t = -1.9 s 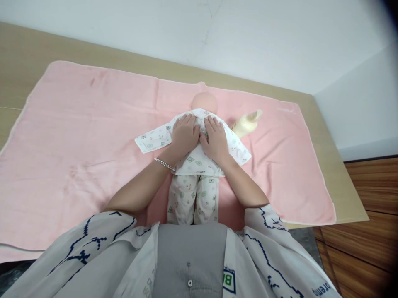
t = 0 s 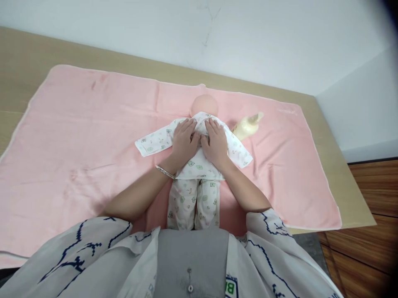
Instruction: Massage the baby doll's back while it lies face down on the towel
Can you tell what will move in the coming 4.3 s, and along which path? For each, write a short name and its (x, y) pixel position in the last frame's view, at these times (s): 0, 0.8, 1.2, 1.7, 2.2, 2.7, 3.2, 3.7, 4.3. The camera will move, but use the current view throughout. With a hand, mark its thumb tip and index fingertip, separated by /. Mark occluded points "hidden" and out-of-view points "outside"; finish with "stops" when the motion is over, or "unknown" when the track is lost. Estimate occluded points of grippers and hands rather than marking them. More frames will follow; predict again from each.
left hand: (196, 131)/(198, 122) (196, 132)/(195, 123) (197, 132)/(197, 122) (198, 130)/(200, 120) (197, 132)/(198, 124) (198, 130)/(200, 122) (200, 133)/(201, 126) (199, 136)/(202, 129) (201, 141)/(203, 130)

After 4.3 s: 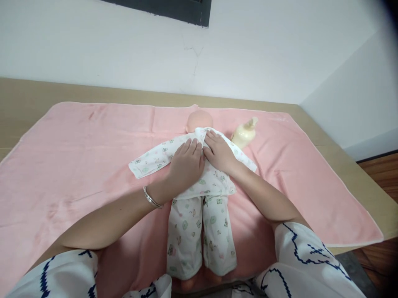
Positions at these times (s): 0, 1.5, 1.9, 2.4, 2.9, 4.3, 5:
left hand: (201, 154)/(201, 143) (196, 147)/(196, 135) (195, 148)/(196, 135) (193, 151)/(198, 139) (197, 151)/(201, 141) (197, 147)/(198, 135) (196, 147)/(197, 135)

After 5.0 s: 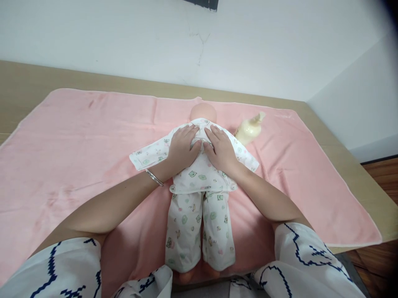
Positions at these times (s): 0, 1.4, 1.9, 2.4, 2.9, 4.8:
left hand: (199, 141)/(200, 129) (196, 140)/(199, 129) (210, 150)/(205, 126) (246, 118)/(262, 127) (244, 120)/(259, 128) unknown
right hand: (205, 143)/(204, 130) (207, 146)/(203, 126) (242, 142)/(238, 112) (261, 130)/(262, 99) (263, 122)/(256, 103) (166, 227)/(158, 166)

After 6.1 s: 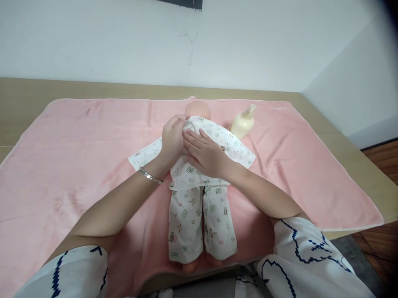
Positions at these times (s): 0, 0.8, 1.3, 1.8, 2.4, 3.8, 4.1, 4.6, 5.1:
left hand: (184, 120)/(192, 120) (184, 128)/(190, 123) (186, 130)/(191, 124) (194, 137)/(194, 126) (194, 135)/(190, 126) (195, 138)/(197, 135) (189, 134)/(192, 133) (192, 136)/(195, 137) (192, 135)/(190, 126)
right hand: (185, 157)/(178, 141) (194, 144)/(189, 128) (196, 141)/(196, 125) (198, 145)/(198, 127) (198, 142)/(197, 130) (201, 141)/(196, 125) (195, 149)/(195, 134) (200, 139)/(199, 127) (200, 136)/(199, 124)

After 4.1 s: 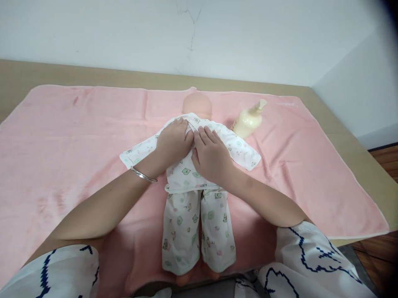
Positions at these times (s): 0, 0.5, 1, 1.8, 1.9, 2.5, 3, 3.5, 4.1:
left hand: (188, 131)/(191, 129) (192, 134)/(195, 135) (191, 132)/(190, 121) (188, 128)/(189, 134) (187, 127)/(188, 132) (190, 131)/(192, 122) stops
right hand: (194, 148)/(195, 131) (200, 137)/(199, 123) (200, 133)/(200, 120) (200, 138)/(200, 125) (199, 141)/(198, 127) (196, 145)/(196, 129) (203, 133)/(196, 116) (198, 141)/(191, 127) (273, 97)/(264, 77)

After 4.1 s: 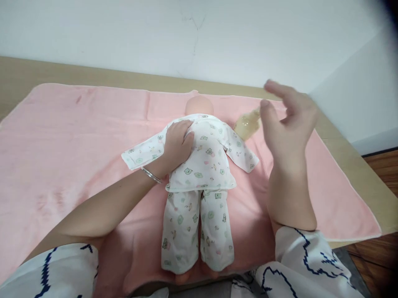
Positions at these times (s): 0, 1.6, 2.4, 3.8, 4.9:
right hand: (272, 103)/(263, 84) (263, 121)/(252, 124) (249, 122)/(249, 122) (258, 124)/(253, 120) (259, 121)/(254, 115)

